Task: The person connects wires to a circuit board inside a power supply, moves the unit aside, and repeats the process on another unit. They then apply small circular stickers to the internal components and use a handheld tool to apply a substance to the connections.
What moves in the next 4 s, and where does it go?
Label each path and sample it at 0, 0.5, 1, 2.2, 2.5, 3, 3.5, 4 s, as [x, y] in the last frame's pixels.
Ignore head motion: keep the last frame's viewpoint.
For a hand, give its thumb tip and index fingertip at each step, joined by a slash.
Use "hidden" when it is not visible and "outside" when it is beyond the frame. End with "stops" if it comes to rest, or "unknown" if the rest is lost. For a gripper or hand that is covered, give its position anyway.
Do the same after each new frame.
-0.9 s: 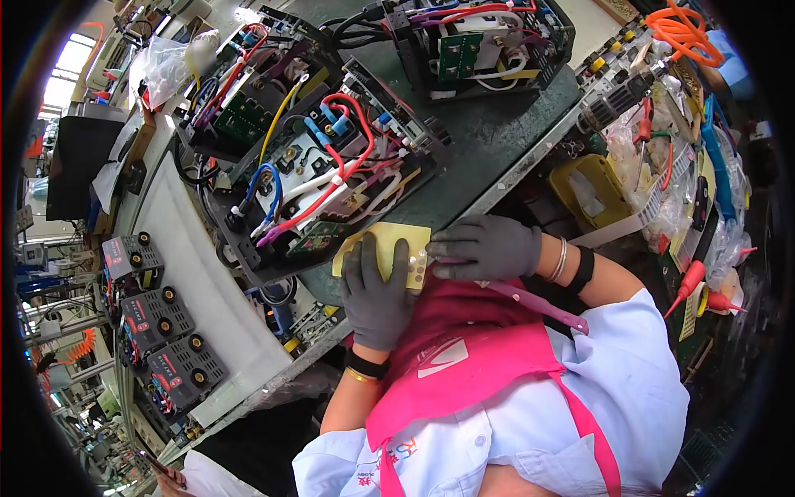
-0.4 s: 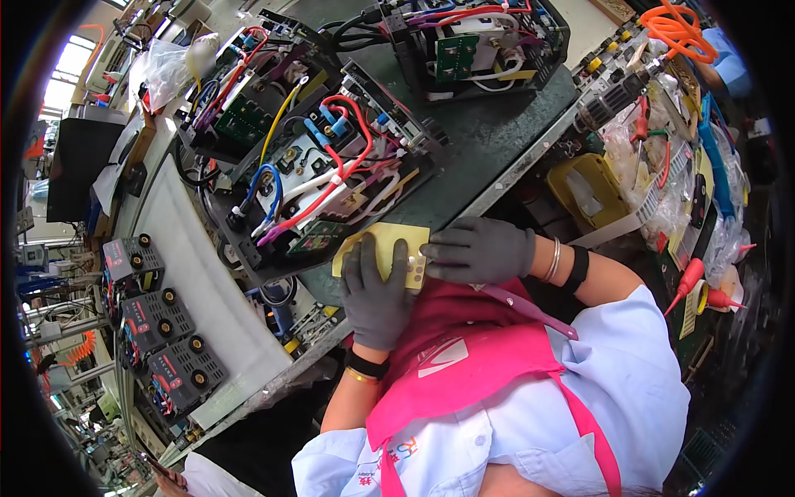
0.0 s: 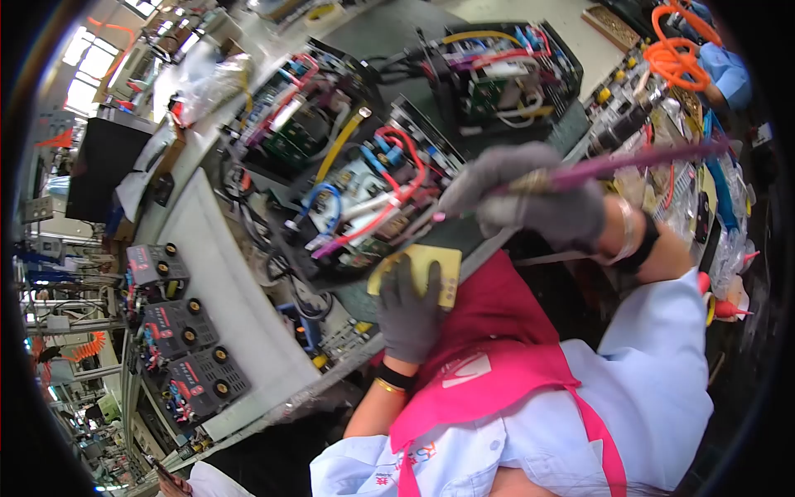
yellow sticker sheet: [421, 271] [426, 277] [438, 283] [433, 274] [491, 310] [671, 162] [660, 164] [691, 183]
purple-handled hand tool: [590, 170] [238, 41] [233, 58] [435, 268] [493, 341] [653, 153] [675, 150] [695, 172]
left hand: [443, 294]/[434, 262] [436, 304]/[438, 274] [432, 288]/[438, 273] [442, 302]/[437, 278] [489, 319]/[490, 290] [461, 319]/[445, 295] [423, 320]/[412, 303] [288, 228]/[265, 205]
right hand: [476, 215]/[453, 206] [223, 120]/[220, 121] [226, 123]/[223, 123] [481, 244]/[459, 221] [504, 300]/[494, 284] [664, 186]/[667, 172] [653, 167]/[660, 158] [612, 101]/[618, 84]

